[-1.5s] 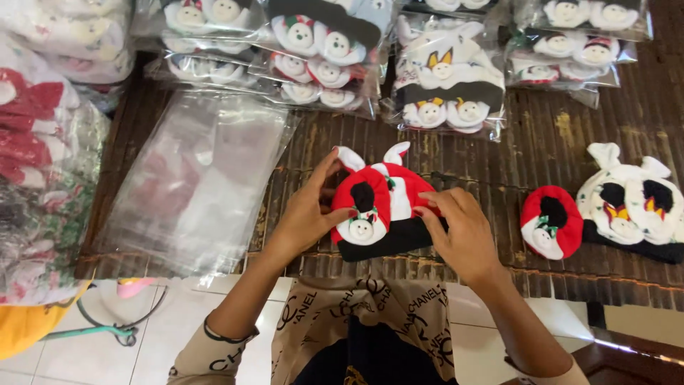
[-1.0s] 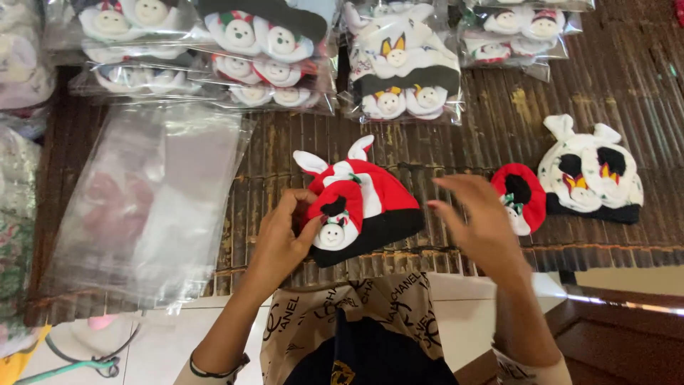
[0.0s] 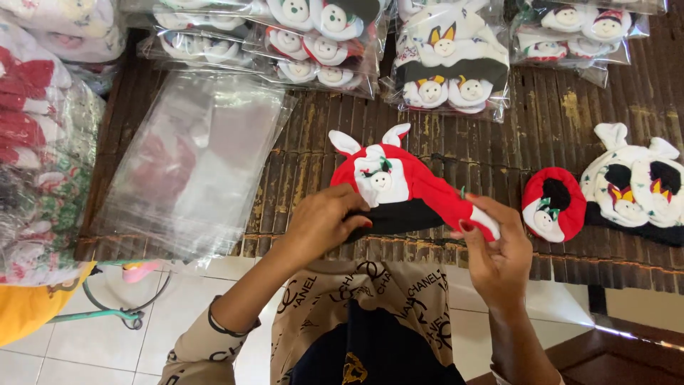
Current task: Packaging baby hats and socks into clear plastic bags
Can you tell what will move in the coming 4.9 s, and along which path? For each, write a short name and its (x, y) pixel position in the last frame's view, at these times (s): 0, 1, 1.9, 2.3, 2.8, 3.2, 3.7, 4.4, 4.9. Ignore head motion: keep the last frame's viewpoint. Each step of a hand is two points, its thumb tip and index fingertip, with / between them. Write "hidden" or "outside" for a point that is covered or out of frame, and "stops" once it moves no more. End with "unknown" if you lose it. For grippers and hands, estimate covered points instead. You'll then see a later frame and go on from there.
red baby sock with snowman face: (462, 211) (372, 232) (377, 241) stops
red baby sock with snowman face: (554, 204) (554, 204) (554, 204) (553, 191) (467, 223) (407, 229) (410, 227) (420, 230) (418, 221)
left hand: (362, 224)/(360, 212) (341, 214)/(353, 196) (367, 238)/(366, 200) (384, 228)/(397, 203) (381, 197)/(382, 193) (389, 203)/(400, 192) (387, 223)/(398, 208) (371, 232)/(380, 204) (349, 247)/(356, 219)
right hand: (467, 221)/(473, 198) (393, 254)/(392, 232) (471, 237)/(478, 221) (554, 222)/(560, 196) (488, 244)/(494, 229) (395, 253)/(393, 239) (414, 252)/(407, 223) (430, 246)/(422, 232) (373, 263)/(374, 244)

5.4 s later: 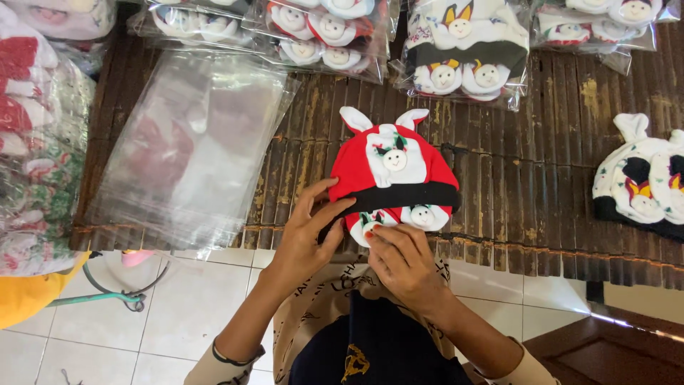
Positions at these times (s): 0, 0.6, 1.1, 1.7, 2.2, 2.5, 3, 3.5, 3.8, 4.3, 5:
red baby hat with white ears: (394, 171) (383, 175) (383, 175) (383, 175) (375, 171) (398, 185) (435, 219) (474, 217) (521, 224) (431, 220) (422, 186)
red baby sock with snowman face: (370, 227) (363, 233) (363, 233) (363, 233) (363, 233) (379, 248) (455, 282) (482, 288) (506, 292) (465, 288) (436, 254)
red baby sock with snowman face: (425, 216) (425, 216) (425, 216) (425, 216) (410, 212) (434, 227) (485, 242) (519, 257) (564, 268) (485, 239) (465, 213)
clear plastic bag: (190, 150) (196, 149) (246, 160) (297, 166) (224, 158) (245, 112) (353, 148) (339, 154) (335, 157) (330, 152) (326, 146)
left hand: (341, 219)/(356, 200) (198, 191)/(193, 183) (276, 165)/(272, 164) (314, 208)/(324, 203) (201, 179)/(188, 185) (313, 165)/(327, 176) (410, 198)/(416, 183) (384, 171)/(390, 165) (379, 190)/(392, 177) (364, 167)/(370, 175) (374, 193)/(389, 165)
right hand: (371, 238)/(367, 235) (408, 244)/(401, 234) (335, 216)/(330, 182) (399, 161)/(388, 156) (400, 177)/(423, 168) (421, 188)/(427, 169) (461, 204)/(459, 190) (498, 218)/(509, 176) (551, 229)/(569, 187) (443, 207)/(439, 174) (438, 168)/(431, 143)

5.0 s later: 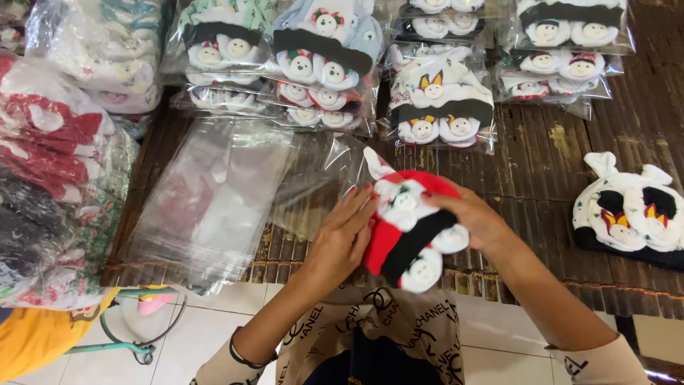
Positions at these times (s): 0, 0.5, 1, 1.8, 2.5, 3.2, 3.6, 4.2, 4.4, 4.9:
red baby hat with white ears: (408, 216) (395, 220) (383, 229) (370, 234) (372, 233) (353, 234) (349, 228) (354, 206) (356, 219) (359, 211)
red baby sock with snowman face: (421, 271) (409, 275) (388, 290) (370, 301) (377, 289) (339, 286) (331, 275) (337, 251) (348, 271) (349, 256)
red baby sock with snowman face: (450, 238) (438, 243) (418, 261) (398, 272) (412, 264) (380, 277) (375, 269) (378, 244) (382, 261) (387, 246)
clear plastic bag: (326, 187) (319, 192) (323, 195) (340, 204) (356, 204) (345, 205) (348, 203) (359, 196) (360, 209) (365, 208)
left hand: (367, 223)/(378, 199) (348, 230)/(350, 197) (377, 239)/(380, 207) (372, 241)/(369, 206) (383, 300)/(369, 250) (342, 299)/(327, 254) (324, 283)/(314, 241) (338, 257)/(329, 233) (346, 282)/(335, 271) (351, 271)/(350, 251)
right hand: (424, 202)/(418, 183) (420, 209)/(418, 208) (409, 225)/(405, 200) (386, 247)/(386, 193) (413, 242)/(429, 187) (396, 286)/(384, 236) (413, 265)/(392, 228) (397, 259)/(382, 228) (403, 264)/(405, 256) (404, 258)/(408, 242)

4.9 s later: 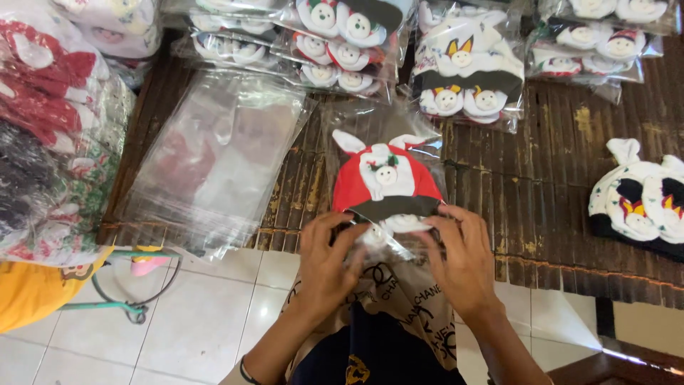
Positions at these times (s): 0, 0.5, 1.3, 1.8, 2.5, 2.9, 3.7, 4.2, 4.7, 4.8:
red baby hat with white ears: (386, 184) (379, 194) (367, 163) (365, 165) (363, 168) (374, 143) (363, 156) (460, 101) (462, 39) (463, 35)
red baby sock with snowman face: (372, 232) (365, 245) (347, 211) (354, 213) (354, 216) (351, 172) (348, 198) (440, 155) (452, 84) (452, 84)
red baby sock with snowman face: (408, 224) (404, 236) (390, 199) (391, 198) (392, 202) (399, 162) (389, 195) (491, 158) (488, 83) (496, 85)
clear plastic bag: (385, 182) (377, 193) (373, 190) (372, 195) (369, 192) (377, 152) (363, 165) (458, 107) (459, 46) (461, 44)
left hand: (364, 246)/(366, 226) (369, 274)/(392, 244) (387, 293)/(389, 244) (330, 236)/(296, 194) (332, 241)/(303, 190) (313, 194)/(284, 148) (327, 188)/(298, 148) (419, 142)/(430, 89) (474, 97)/(480, 41) (457, 110)/(510, 61)
right hand: (421, 237)/(428, 220) (379, 290)/(377, 259) (367, 290)/(357, 210) (452, 193)/(442, 198) (441, 201)/(435, 205) (460, 170)/(455, 170) (423, 178)/(424, 161) (548, 148)/(549, 122) (524, 80)/(525, 60) (528, 81)/(528, 60)

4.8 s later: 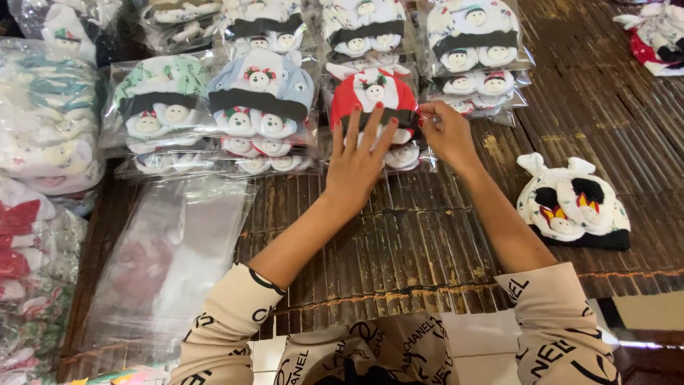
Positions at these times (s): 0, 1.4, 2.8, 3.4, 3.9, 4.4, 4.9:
red baby hat with white ears: (373, 98) (374, 111) (413, 115) (412, 121) (412, 121) (406, 124) (475, 96)
red baby sock with snowman face: (365, 143) (361, 145) (401, 159) (410, 156) (410, 156) (400, 164) (463, 138)
red baby sock with snowman face: (399, 135) (394, 138) (436, 151) (440, 139) (440, 139) (431, 150) (501, 127)
clear plastic bag: (374, 105) (375, 116) (413, 122) (414, 127) (414, 127) (407, 130) (476, 101)
bagged white hat set with yellow-eared faces: (398, 156) (398, 156) (423, 173) (435, 168) (435, 168) (427, 175) (487, 154)
stack of bagged white hat sets: (474, 53) (463, 33) (462, 31) (465, 29) (460, 30) (462, 12) (462, 12)
left hand: (374, 163)/(394, 119) (442, 245)/(453, 225) (416, 200)/(378, 165) (414, 208)/(389, 173) (401, 204)/(382, 179) (385, 154)/(365, 152) (452, 129)/(430, 120)
right hand: (424, 125)/(418, 109) (469, 59)/(489, 78) (447, 120)/(455, 133) (457, 84)/(454, 83) (444, 76)/(441, 93) (438, 108)/(450, 128) (517, 91)/(517, 102)

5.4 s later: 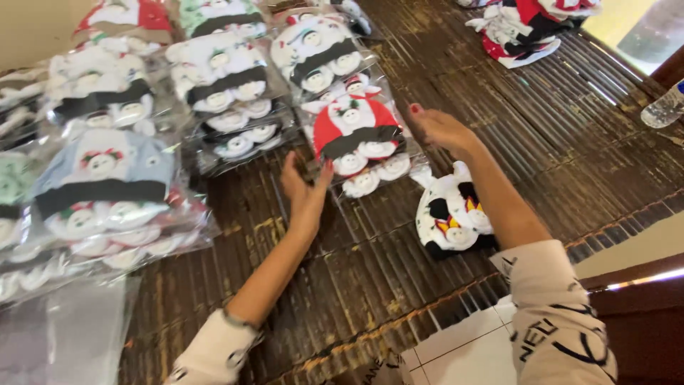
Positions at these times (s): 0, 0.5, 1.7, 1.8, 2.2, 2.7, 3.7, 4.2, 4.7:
pile of red and white baby hats: (524, 27) (524, 27) (491, 107) (494, 104) (487, 129) (481, 157) (494, 179) stops
red dotted baby hat with white brim: (561, 6) (561, 6) (549, 100) (547, 104) (535, 123) (510, 114) (501, 120) (582, 83) (395, 169)
red dotted baby sock: hidden hidden (571, 153) (590, 181) (590, 181) (590, 181) hidden hidden hidden
left hand: (331, 162)/(293, 152) (366, 279)/(378, 252) (519, 142)/(521, 124) (520, 165)/(528, 149) (507, 174)/(532, 142) (461, 161)/(479, 113) (472, 139)/(478, 116) (390, 213)/(396, 191) (254, 257)/(265, 232)
right hand: (414, 116)/(415, 120) (461, 98)/(470, 84) (454, 160)/(455, 160) (460, 162)/(463, 164) (457, 198)/(469, 207) (435, 218)/(433, 210) (478, 156)/(495, 107) (617, 66)/(613, 60) (430, 163)/(426, 147)

